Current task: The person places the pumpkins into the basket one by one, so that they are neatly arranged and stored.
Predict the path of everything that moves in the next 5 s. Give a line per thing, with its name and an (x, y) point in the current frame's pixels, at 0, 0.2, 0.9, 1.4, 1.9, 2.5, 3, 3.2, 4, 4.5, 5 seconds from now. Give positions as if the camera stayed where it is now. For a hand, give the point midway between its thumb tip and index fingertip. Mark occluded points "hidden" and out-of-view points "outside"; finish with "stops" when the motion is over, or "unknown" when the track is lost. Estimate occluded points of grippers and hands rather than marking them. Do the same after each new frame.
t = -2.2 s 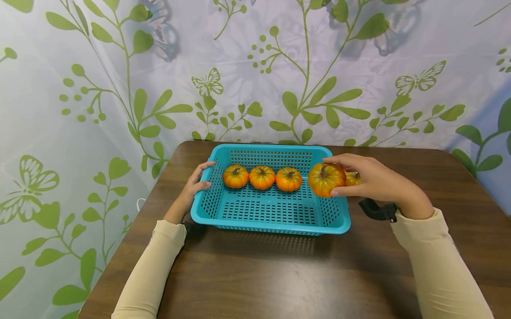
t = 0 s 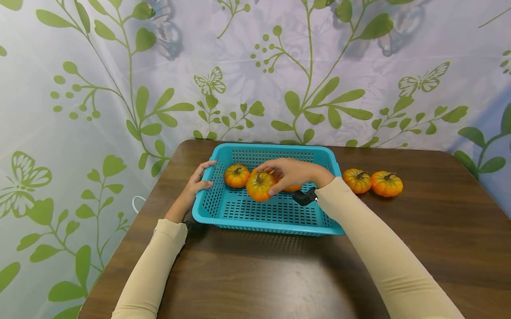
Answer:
small orange pumpkin: (260, 186) (257, 190) (248, 199) (240, 201) (233, 199) stops
right hand: (265, 183) (262, 186) (252, 196) (245, 197) (238, 196) (237, 194) (245, 189) (245, 188) (252, 177) (263, 173) (280, 171)

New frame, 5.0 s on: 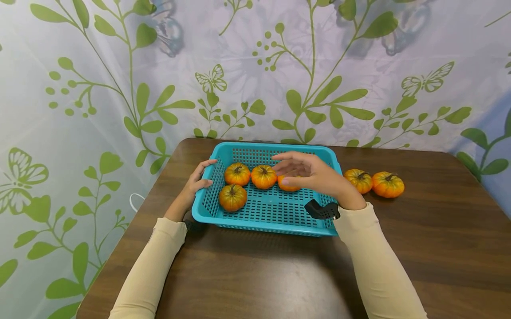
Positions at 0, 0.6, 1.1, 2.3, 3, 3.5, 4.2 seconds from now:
right hand: (281, 171) (310, 168) (329, 172) (396, 160) (419, 173) (411, 181) (401, 184)

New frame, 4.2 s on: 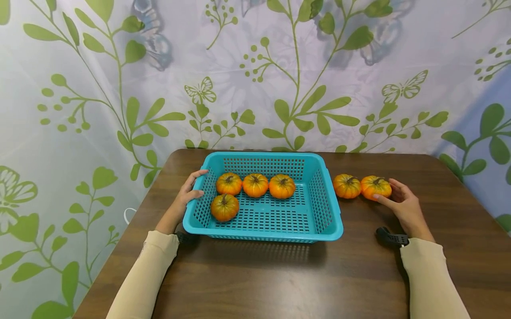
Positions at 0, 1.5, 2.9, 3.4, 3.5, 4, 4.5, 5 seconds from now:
small orange pumpkin: (376, 188) (381, 184) (379, 168) (372, 167) (369, 167) (359, 170) (348, 174) (337, 179)
right hand: (388, 186) (393, 183) (391, 168) (384, 167) (382, 167) (370, 169) (359, 172) (348, 178)

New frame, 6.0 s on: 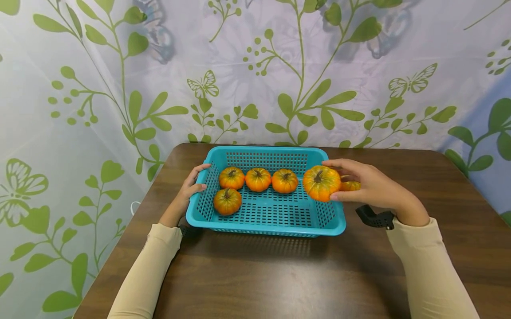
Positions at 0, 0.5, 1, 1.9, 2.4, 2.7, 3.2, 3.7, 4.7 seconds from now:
small orange pumpkin: (322, 183) (303, 185) (288, 186) (268, 188) (266, 192) (264, 196) (262, 202) (259, 202) (256, 202)
right hand: (332, 182) (311, 182) (296, 183) (275, 183) (271, 188) (269, 192) (267, 198) (265, 198) (266, 192)

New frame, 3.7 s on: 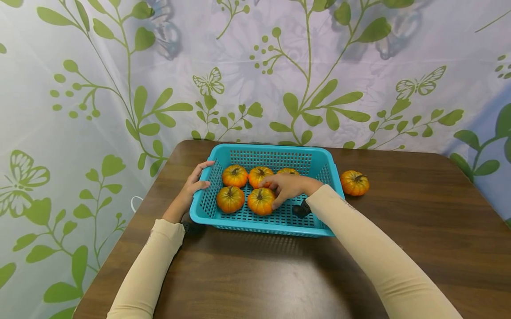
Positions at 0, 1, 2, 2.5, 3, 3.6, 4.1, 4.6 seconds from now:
right hand: (268, 197) (270, 191) (275, 168) (285, 153) (296, 151) (316, 154) (337, 157) (359, 160)

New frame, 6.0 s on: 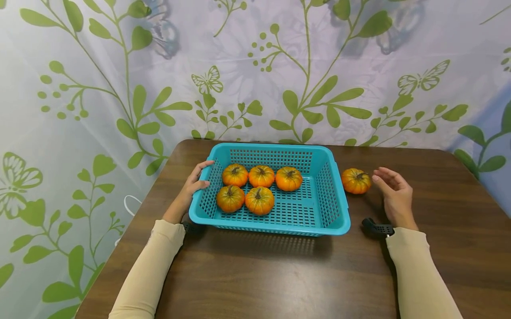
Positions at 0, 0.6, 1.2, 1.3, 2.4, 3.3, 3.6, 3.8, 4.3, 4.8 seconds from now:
small orange pumpkin: (356, 181) (356, 181) (356, 181) (356, 181) (360, 178) (364, 167) (364, 165) (362, 163) (354, 161) (339, 170)
right hand: (380, 172) (371, 177) (366, 179) (366, 179) (371, 176) (376, 167) (376, 164) (375, 162) (367, 161) (351, 169)

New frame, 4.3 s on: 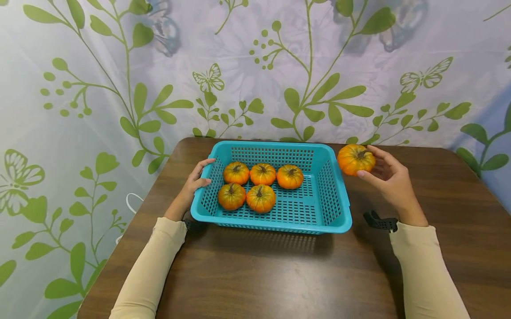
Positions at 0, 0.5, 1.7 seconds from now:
small orange pumpkin: (356, 159) (341, 168) (314, 188)
right hand: (369, 160) (353, 168) (322, 187)

